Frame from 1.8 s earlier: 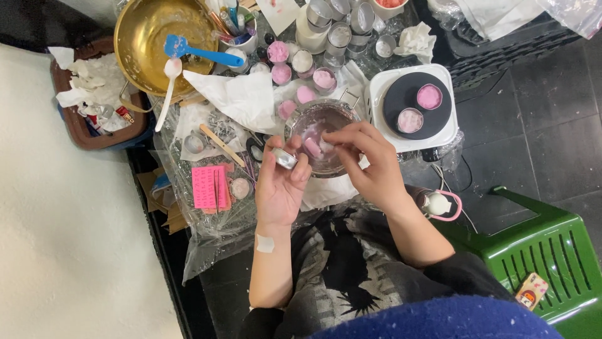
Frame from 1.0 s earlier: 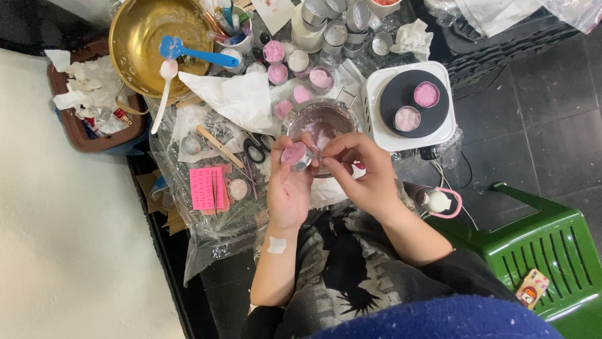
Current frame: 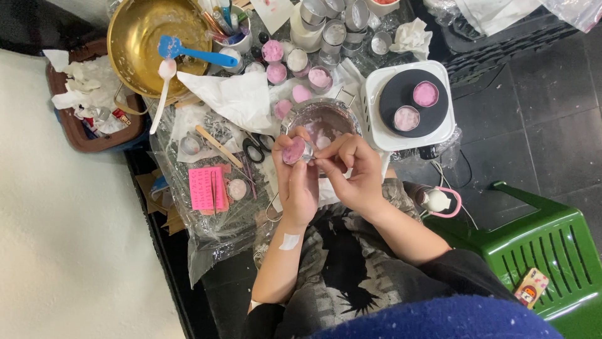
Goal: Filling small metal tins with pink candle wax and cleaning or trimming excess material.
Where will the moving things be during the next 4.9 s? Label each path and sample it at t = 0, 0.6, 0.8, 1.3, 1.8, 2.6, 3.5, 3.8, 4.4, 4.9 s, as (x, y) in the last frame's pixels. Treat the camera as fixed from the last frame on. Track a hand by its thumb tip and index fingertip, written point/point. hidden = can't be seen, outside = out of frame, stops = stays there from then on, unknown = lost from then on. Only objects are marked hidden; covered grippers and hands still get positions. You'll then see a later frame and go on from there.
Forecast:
small metal tin of pink wax: (297, 152) (298, 150) (303, 154) (302, 155) (314, 155) (304, 161) (314, 162) (315, 165) (319, 169) (316, 163)
left hand: (304, 163)/(292, 140) (315, 159)/(277, 135) (318, 161)/(278, 139) (318, 167)/(291, 144) (328, 162)/(299, 152) (322, 159)/(299, 145) (331, 161)/(313, 142) (332, 164)/(315, 145) (338, 170)/(322, 150) (333, 165)/(321, 141)
right hand: (320, 159)/(346, 165) (337, 149)/(338, 137) (337, 142)/(341, 138) (338, 152)/(329, 141) (331, 153)/(326, 146) (329, 161)/(327, 152) (332, 158)/(328, 152) (333, 156)/(329, 152) (337, 155)/(337, 152) (348, 159)/(333, 145)

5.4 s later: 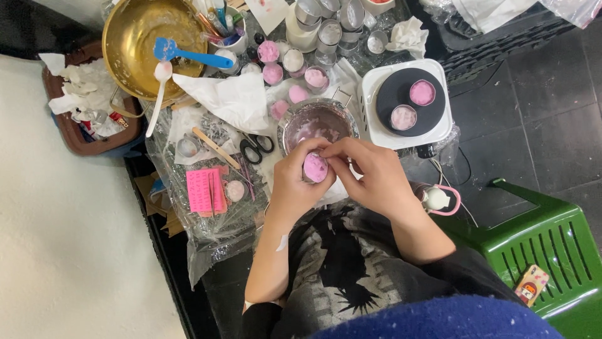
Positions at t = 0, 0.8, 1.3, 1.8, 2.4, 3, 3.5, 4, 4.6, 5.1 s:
small metal tin of pink wax: (314, 168) (314, 178) (310, 176) (310, 169) (295, 154) (302, 155) (303, 166) (305, 170) (306, 164) (302, 164)
left hand: (334, 166)/(325, 141) (335, 181)/(334, 143) (326, 185)/(330, 133) (333, 183)/(313, 123) (270, 153)/(299, 139) (282, 145)/(315, 144) (284, 155)/(312, 155) (288, 165)/(313, 158) (292, 165)/(310, 148) (283, 163)/(305, 147)
right hand: (330, 161)/(327, 154) (329, 168)/(328, 167) (327, 168)/(325, 165) (332, 159)/(331, 154) (343, 156)/(320, 135) (342, 158)/(339, 142) (324, 168)/(320, 164) (322, 167)/(319, 161) (317, 162)/(319, 159) (314, 163)/(317, 159)

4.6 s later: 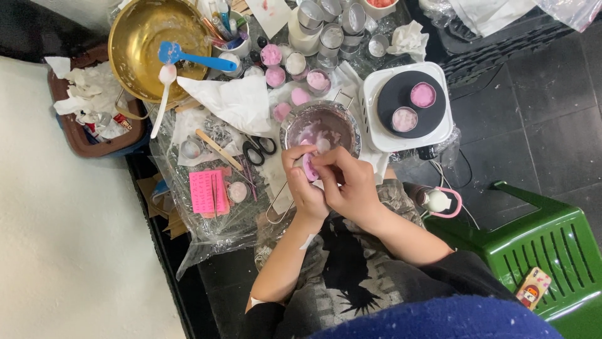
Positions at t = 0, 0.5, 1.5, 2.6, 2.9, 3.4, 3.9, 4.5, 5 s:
small metal tin of pink wax: (308, 167) (304, 166) (305, 172) (312, 171) (313, 170) (311, 168) (311, 166) (311, 157) (312, 155)
left hand: (294, 167)/(312, 150) (286, 166)/(307, 149) (289, 154)/(315, 163) (297, 165)/(317, 154) (298, 165)/(316, 154) (296, 161)/(314, 151) (300, 165)/(310, 149) (293, 164)/(311, 141) (298, 162)/(309, 139)
right hand: (319, 165)/(320, 161) (316, 165)/(319, 161) (315, 171)/(320, 170) (326, 175)/(325, 177) (327, 174)/(326, 178) (326, 171)/(324, 174) (327, 174)/(323, 171) (327, 173)/(326, 170) (330, 168)/(329, 172)

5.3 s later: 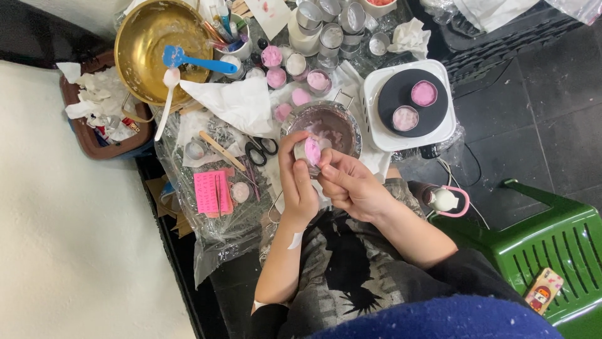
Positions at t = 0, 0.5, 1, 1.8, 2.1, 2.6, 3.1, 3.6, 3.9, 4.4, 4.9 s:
small metal tin of pink wax: (309, 151) (299, 148) (303, 152) (304, 160) (305, 162) (307, 164) (303, 159) (302, 163) (303, 166) (303, 168) (313, 167)
thin metal pin tool: hidden (319, 162) (317, 167) (314, 174) (312, 176) (312, 174) (311, 172) (311, 175) (312, 179) hidden hidden
left hand: (299, 160)/(304, 136) (294, 161)/(291, 135) (300, 164)/(293, 140) (302, 172)/(297, 153) (302, 171)/(300, 154) (295, 151)/(320, 150) (280, 155)/(311, 151) (283, 158)/(309, 153) (284, 162)/(310, 154) (283, 165)/(311, 158) (305, 164)/(318, 150)
right hand: (328, 166)/(326, 168) (333, 164)/(333, 157) (327, 170)/(327, 163) (325, 176)/(325, 171) (321, 180)/(324, 173) (321, 182)/(319, 174) (319, 173)/(321, 166) (323, 177)/(321, 171) (321, 180)/(321, 175) (317, 179)/(319, 175) (321, 161)/(327, 159)

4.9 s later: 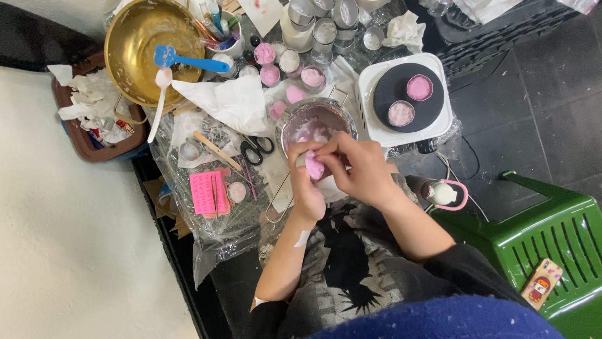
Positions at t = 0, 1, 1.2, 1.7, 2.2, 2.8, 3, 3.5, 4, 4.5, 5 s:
small metal tin of pink wax: (311, 165) (302, 165) (300, 163) (297, 155) (293, 161) (293, 168) (295, 170) (302, 169) (299, 172) (304, 175) (308, 168)
thin metal pin tool: hidden hidden (308, 148) (313, 142) (308, 157) (308, 160) (309, 159) (314, 157) (312, 161) (309, 165) hidden
left hand: (303, 162)/(317, 148) (293, 162)/(309, 135) (289, 161)/(308, 135) (293, 170)/(303, 135) (274, 158)/(296, 144) (265, 160)/(301, 146) (275, 160)/(305, 152) (290, 163)/(311, 152) (299, 170)/(307, 156) (290, 158)/(314, 162) (300, 155)/(314, 160)
right hand: (320, 159)/(325, 156) (309, 156)/(312, 145) (317, 153)/(318, 145) (333, 147)/(327, 136) (320, 162)/(318, 154) (320, 166)/(318, 157) (322, 165)/(320, 157) (329, 160)/(325, 154) (327, 158)/(323, 154) (318, 168)/(319, 164) (325, 166)/(322, 160)

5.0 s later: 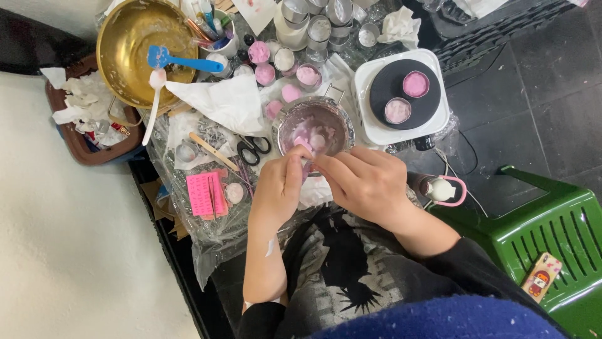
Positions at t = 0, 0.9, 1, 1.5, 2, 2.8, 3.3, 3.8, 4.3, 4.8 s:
small metal tin of pink wax: (305, 167) (306, 164) (306, 164) (311, 167) (310, 168) (309, 162) (283, 156) (288, 172) stops
thin metal pin tool: hidden hidden hidden (319, 157) (320, 163) (319, 162) (319, 161) (307, 164) stops
left hand: (296, 153)/(311, 158) (297, 145)/(313, 157) (297, 146)/(313, 158) (306, 166)/(319, 154) (314, 168)/(319, 158) (298, 155)/(318, 156) (261, 141)/(296, 143) (265, 156)/(302, 164) (267, 163)/(306, 166) (272, 159)/(306, 165)
right hand: (322, 164)/(319, 158) (333, 171)/(316, 152) (333, 171)/(316, 152) (331, 159)/(331, 156) (330, 163)/(331, 163) (331, 164)/(327, 163) (330, 165)/(334, 160) (320, 169)/(318, 160) (319, 171)/(322, 170) (322, 170)/(318, 170)

